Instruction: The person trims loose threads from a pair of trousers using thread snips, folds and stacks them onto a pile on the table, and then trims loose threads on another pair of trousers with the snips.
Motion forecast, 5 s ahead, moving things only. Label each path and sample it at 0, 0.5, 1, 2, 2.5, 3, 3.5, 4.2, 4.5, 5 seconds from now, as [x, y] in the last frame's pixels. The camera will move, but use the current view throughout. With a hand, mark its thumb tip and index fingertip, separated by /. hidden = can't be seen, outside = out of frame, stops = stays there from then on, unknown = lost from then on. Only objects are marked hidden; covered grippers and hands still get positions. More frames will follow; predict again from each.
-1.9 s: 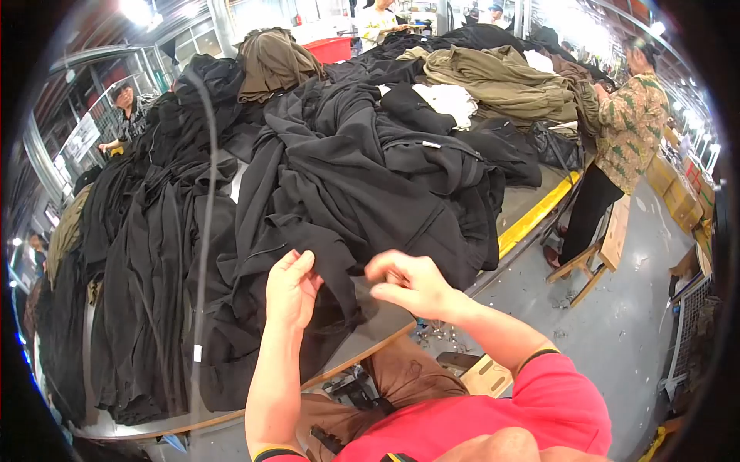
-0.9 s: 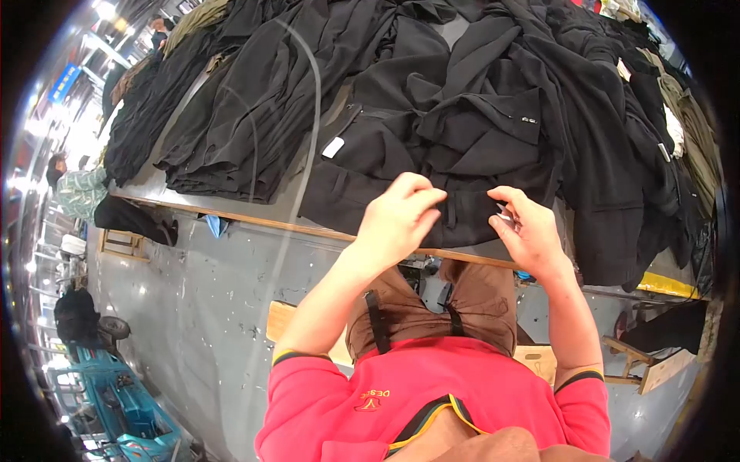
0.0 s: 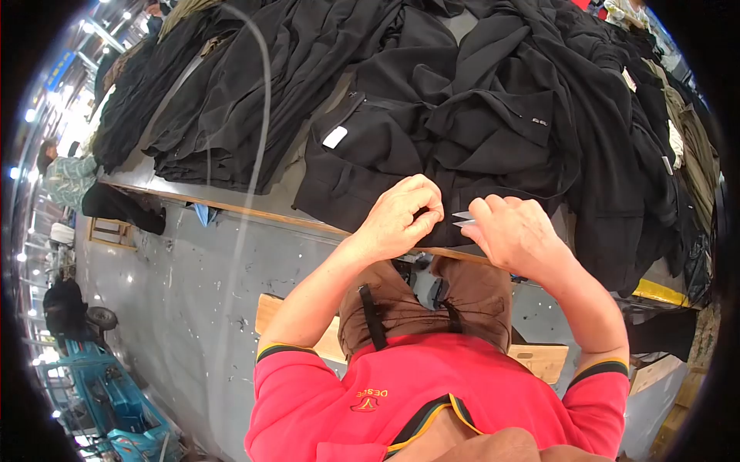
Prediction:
black trousers: [451, 133] [441, 139] [450, 133] [457, 133] [453, 129] [452, 131] [445, 137] [454, 132] [451, 133] [431, 135]
thread snips: [467, 218] [464, 218] [470, 191] [494, 231] [488, 217] [490, 217] [496, 212] [487, 208] [483, 206] [507, 209]
left hand: [438, 216]/[433, 216] [427, 207]/[421, 215] [394, 221]/[405, 207] [344, 165]/[367, 194] [438, 180]/[435, 172] [389, 148]/[388, 161] [324, 196]/[328, 200] [438, 211]/[442, 166] [432, 204]/[444, 170] [432, 204]/[441, 192]
right hand: [468, 230]/[488, 221] [465, 226]/[485, 223] [465, 202]/[468, 186] [478, 224]/[475, 217] [472, 215]/[470, 206] [474, 213]/[471, 205] [474, 211]/[473, 205] [477, 206]/[483, 201] [462, 209]/[461, 217] [477, 223]/[485, 228]

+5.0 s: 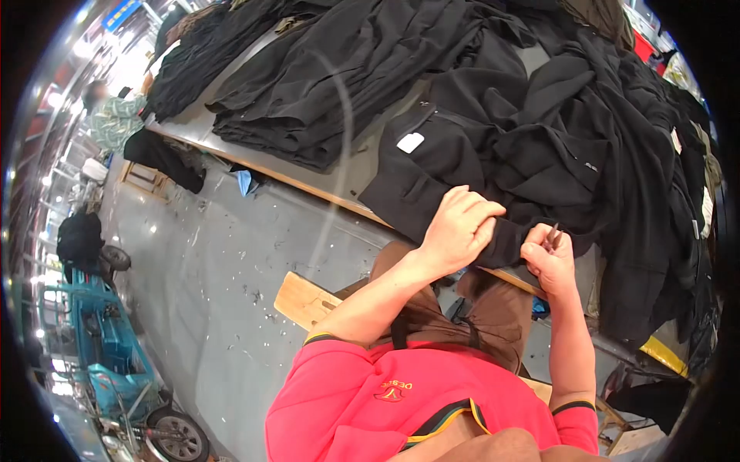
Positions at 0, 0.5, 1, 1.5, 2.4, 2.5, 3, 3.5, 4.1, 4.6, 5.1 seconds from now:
black trousers: [503, 156] [505, 156] [521, 145] [506, 152] [535, 186] [526, 185] [517, 174] [548, 64] [528, 169] [518, 153] [524, 145]
thread snips: [552, 238] [576, 268] [650, 225] [596, 159] [649, 213] [647, 217] [637, 252] [632, 262] [626, 275] [559, 180] [524, 189]
left hand: [487, 219]/[498, 210] [477, 242]/[487, 231] [514, 258]/[525, 214] [469, 291]/[483, 275] [446, 282]/[452, 262] [436, 255]/[439, 225] [402, 161]/[383, 106] outside [407, 269]/[406, 230] [508, 203]/[494, 192] [507, 189]/[497, 199]
right hand: [524, 245]/[528, 252] [550, 273]/[551, 263] [631, 224]/[633, 211] [603, 166]/[598, 156] [648, 209]/[622, 188] [647, 216]/[622, 191] [620, 256]/[616, 230] unknown

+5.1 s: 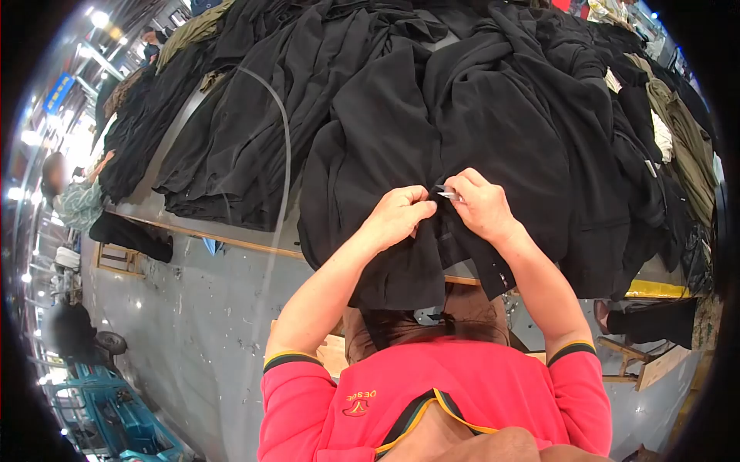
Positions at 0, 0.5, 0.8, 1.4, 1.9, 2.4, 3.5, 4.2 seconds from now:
black trousers: [439, 156] [451, 157] [451, 153] [471, 139] [472, 159] [464, 171] [360, 209] [323, 246]
thread snips: [452, 195] [469, 198] [497, 161] [504, 138] [506, 180] [503, 222] [557, 219] [559, 224]
left hand: [435, 201]/[428, 214] [449, 130]/[439, 141] [441, 63]/[431, 75] [446, 240]/[462, 209] [441, 132]/[438, 164] [434, 109]/[427, 114] outside outside
right hand: [456, 193]/[453, 187] [475, 191]/[466, 188] [487, 151]/[485, 145] [488, 140]/[493, 138] [488, 174]/[491, 173] [492, 217]/[488, 213] [536, 217]/[537, 214] [540, 237]/[552, 205]

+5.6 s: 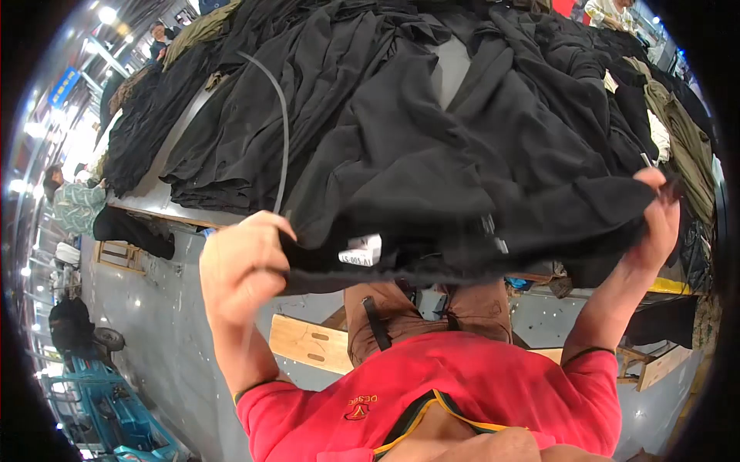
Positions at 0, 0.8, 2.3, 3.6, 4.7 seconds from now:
black trousers: [451, 185] [469, 136] [459, 114] [455, 117] [464, 130]
thread snips: hidden [538, 130] [513, 135] [513, 148] [519, 150]
left hand: [295, 268]/[290, 259] [394, 149]/[391, 128] [498, 150]/[495, 148] [488, 147]/[490, 146] [494, 185]/[488, 174]
right hand: [637, 184]/[625, 170] [525, 147]/[524, 136] [501, 148]/[501, 154] [503, 151]/[505, 161] [499, 156]/[500, 163]

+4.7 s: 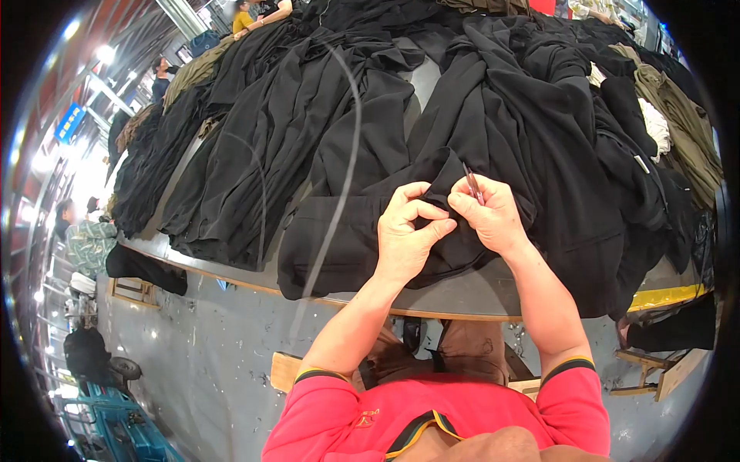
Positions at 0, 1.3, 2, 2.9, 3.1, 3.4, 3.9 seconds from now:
black trousers: [399, 179] [400, 198] [369, 204] [368, 201] [367, 202] [369, 203] [372, 206]
thread snips: [474, 186] [510, 156] [409, 210] [394, 194] [436, 198] [394, 223] [411, 200]
left hand: [451, 228]/[444, 218] [363, 226]/[363, 210] [348, 214]/[347, 209] [348, 224]/[349, 217] [341, 219]/[344, 215] [345, 223]/[348, 218] [350, 228]/[350, 211]
right hand: [451, 198]/[454, 205] [484, 172]/[485, 179] [409, 213]/[414, 203] [397, 194]/[408, 199] [406, 222]/[414, 219] [381, 233]/[393, 227] [398, 219]/[406, 226]

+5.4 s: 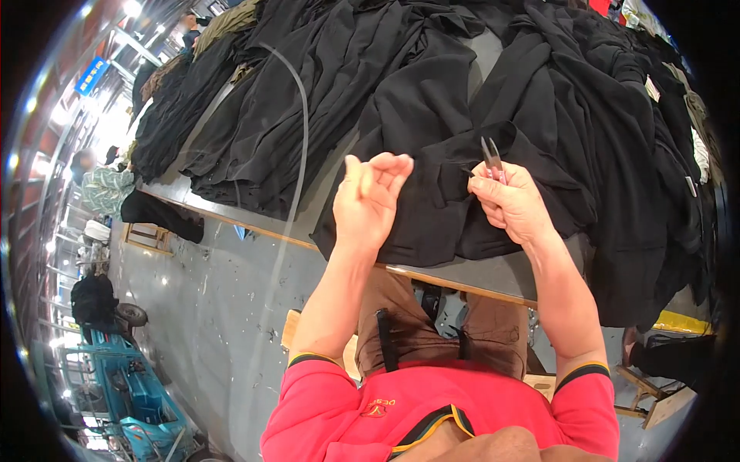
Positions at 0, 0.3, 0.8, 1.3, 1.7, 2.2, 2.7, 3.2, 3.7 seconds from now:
black trousers: [445, 162] [435, 163] [442, 161] [447, 160] [437, 166] [418, 169] [395, 186] [384, 177] [387, 180]
thread snips: [494, 162] [498, 161] [499, 163] [502, 165] [499, 172] [486, 184] [364, 182] [402, 194] [450, 209]
left hand: [353, 162]/[378, 180] [357, 173]/[363, 171] [459, 224]/[457, 211] [419, 217]/[411, 234] [331, 190]/[316, 175] [333, 208]/[328, 197] [316, 216]/[320, 203] [319, 223]/[325, 208] [355, 227]/[342, 184]
right hand: [472, 178]/[480, 185] [480, 182]/[491, 190] [480, 184]/[492, 191] [479, 191]/[497, 196] [480, 199]/[498, 201] [471, 208]/[482, 205] [369, 194]/[377, 179] [377, 191]/[386, 192] [417, 221]/[436, 229]

